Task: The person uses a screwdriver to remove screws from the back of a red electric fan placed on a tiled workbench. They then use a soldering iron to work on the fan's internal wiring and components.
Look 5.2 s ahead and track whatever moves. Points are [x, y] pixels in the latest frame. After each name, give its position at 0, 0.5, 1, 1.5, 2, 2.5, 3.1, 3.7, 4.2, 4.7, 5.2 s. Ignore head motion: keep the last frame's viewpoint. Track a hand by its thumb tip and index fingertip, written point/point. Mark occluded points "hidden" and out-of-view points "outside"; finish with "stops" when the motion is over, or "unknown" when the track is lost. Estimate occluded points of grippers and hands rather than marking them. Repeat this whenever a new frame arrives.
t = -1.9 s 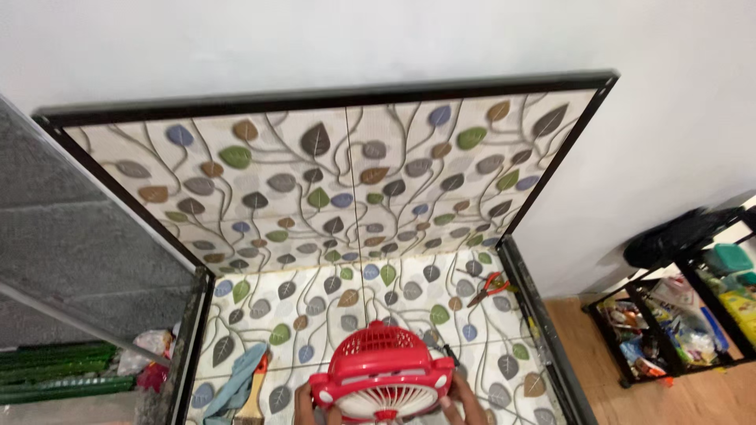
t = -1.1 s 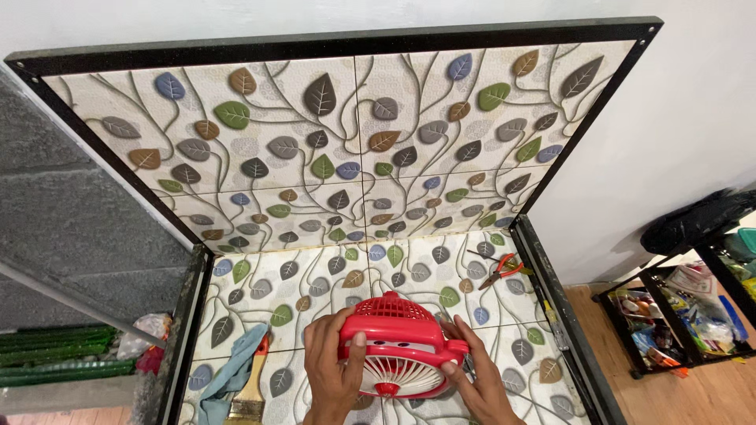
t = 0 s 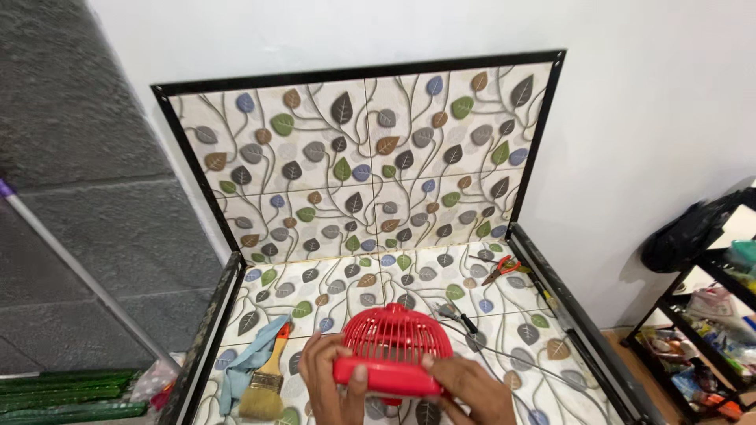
red electric fan: [393, 354] [405, 422] [395, 385] [397, 373] [403, 377] [403, 384] [395, 403] [401, 387] [402, 369] [396, 362] [392, 389]
small black-handled screwdriver: [467, 322] [467, 322] [467, 322] [467, 322] [467, 322] [467, 322] [460, 311] [490, 328] [475, 357] [481, 362] [490, 383]
left hand: [359, 366]/[347, 355] outside/[339, 422] outside/[321, 391] [387, 413]/[333, 364] [370, 383]/[344, 349] [355, 350]/[339, 327] [336, 370]/[332, 344] [348, 333]/[348, 316] [352, 332]/[344, 313] [345, 333]/[338, 312] outside/[325, 397]
right hand: [434, 400]/[428, 362] outside outside/[435, 416] [439, 424]/[443, 383] [458, 394]/[470, 346] [487, 366]/[475, 340] [467, 330]/[475, 318] [504, 346]/[510, 335] [475, 394]/[468, 365] [465, 387]/[462, 356] [474, 397]/[462, 374]

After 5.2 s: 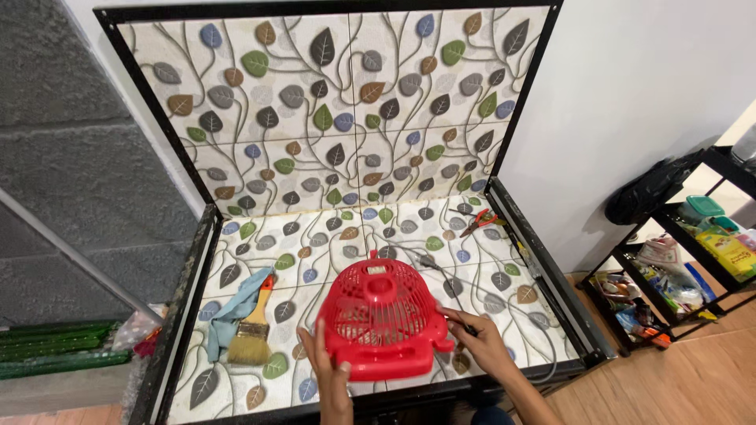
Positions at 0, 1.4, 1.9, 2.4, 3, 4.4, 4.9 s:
red electric fan: [378, 316] [373, 301] [376, 300] [374, 299] [372, 294] stops
small black-handled screwdriver: [467, 328] [445, 339] [449, 343] [425, 344] [422, 331] [423, 328] [415, 326]
left hand: [346, 363]/[319, 321] [355, 352]/[323, 325] [356, 356]/[327, 327] [356, 354]/[326, 328] stops
right hand: [449, 325]/[440, 307] [430, 339]/[427, 318] [442, 351]/[447, 331] [430, 346]/[430, 345] [421, 334]/[424, 331] [422, 337]/[422, 325] [416, 332]/[419, 325]

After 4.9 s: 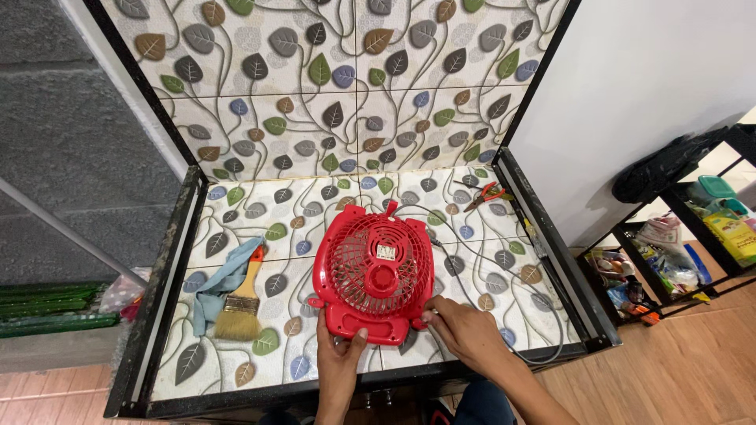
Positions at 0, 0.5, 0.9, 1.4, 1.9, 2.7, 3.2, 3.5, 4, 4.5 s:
small black-handled screwdriver: [430, 314] [432, 319] [433, 317] [420, 328] hidden hidden hidden hidden hidden hidden
right hand: [427, 316]/[431, 309] [431, 328]/[430, 306] [423, 323]/[432, 310] [412, 332]/[415, 327] [395, 340]/[399, 333] [397, 337]/[393, 323] [398, 341]/[398, 328] [399, 331]/[398, 320] [398, 328]/[400, 318] [398, 329]/[409, 324]

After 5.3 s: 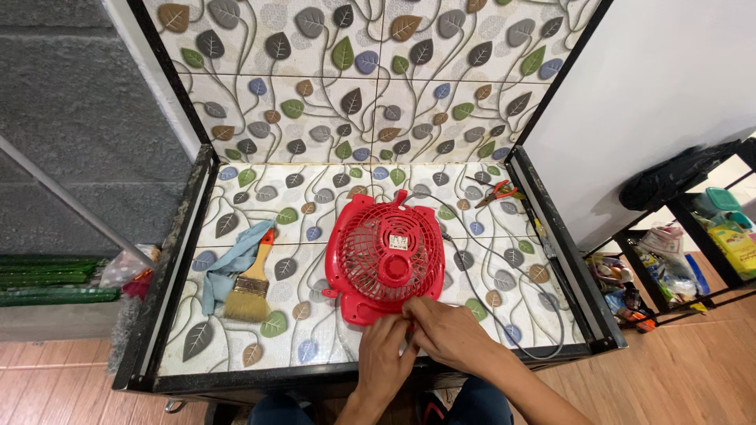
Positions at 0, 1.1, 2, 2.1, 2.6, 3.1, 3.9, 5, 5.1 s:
left hand: [415, 339]/[409, 323] [415, 334]/[411, 317] [418, 331]/[413, 314] [418, 331]/[412, 317] [412, 331]/[411, 314] [413, 329]/[409, 315] [405, 322]/[402, 303] [395, 334]/[386, 308] [396, 333]/[386, 308]
right hand: [414, 327]/[413, 311] [424, 330]/[420, 321] [419, 326]/[423, 317] [425, 331]/[416, 318] [430, 332]/[415, 318] [426, 330]/[414, 316] [424, 319]/[426, 306] [418, 318]/[418, 304] [412, 318]/[412, 305]

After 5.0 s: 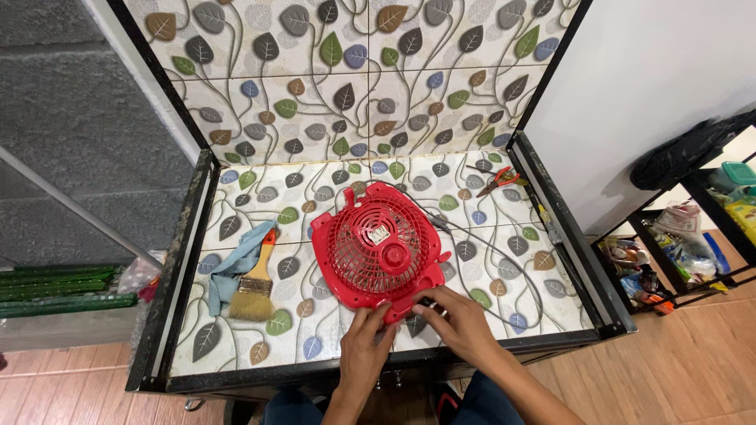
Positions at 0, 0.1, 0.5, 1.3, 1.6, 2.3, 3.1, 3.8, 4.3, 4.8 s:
small black-handled screwdriver: [428, 303] [422, 305] [412, 304] hidden hidden hidden hidden hidden hidden hidden
left hand: [397, 327]/[388, 302] [398, 326]/[388, 302] [396, 327]/[387, 303] [396, 327]/[388, 305] [393, 328]/[385, 305] [395, 330]/[391, 317] [393, 322]/[393, 314] [394, 328]/[391, 313] [394, 325]/[390, 305] [395, 325]/[388, 298]
right hand: [418, 310]/[418, 297] [412, 311]/[412, 299] [403, 311]/[404, 300] [397, 317]/[399, 306] [403, 325]/[406, 316] [392, 317]/[383, 302] [398, 319]/[408, 309] [411, 322]/[395, 310] [402, 317]/[398, 303] [409, 315]/[405, 306]

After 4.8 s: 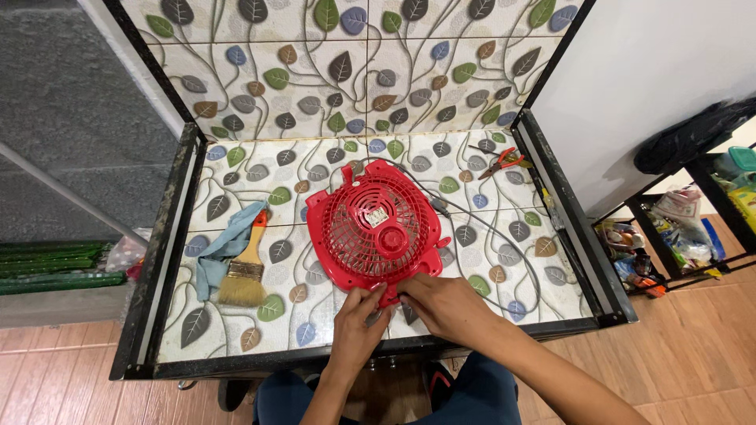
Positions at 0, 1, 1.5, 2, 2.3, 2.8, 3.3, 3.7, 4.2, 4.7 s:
left hand: [392, 310]/[385, 284] [389, 312]/[383, 286] [390, 313]/[385, 285] [386, 315]/[384, 291] [387, 315]/[385, 296] [386, 313]/[383, 297] [387, 313]/[383, 303] stops
right hand: [406, 302]/[403, 293] [405, 308]/[396, 295] [413, 306]/[398, 292] [405, 313]/[383, 299] [397, 304]/[391, 288] [387, 303]/[388, 289] [382, 304]/[385, 290] [383, 300]/[381, 284] [386, 301]/[380, 287] [379, 301]/[379, 287]

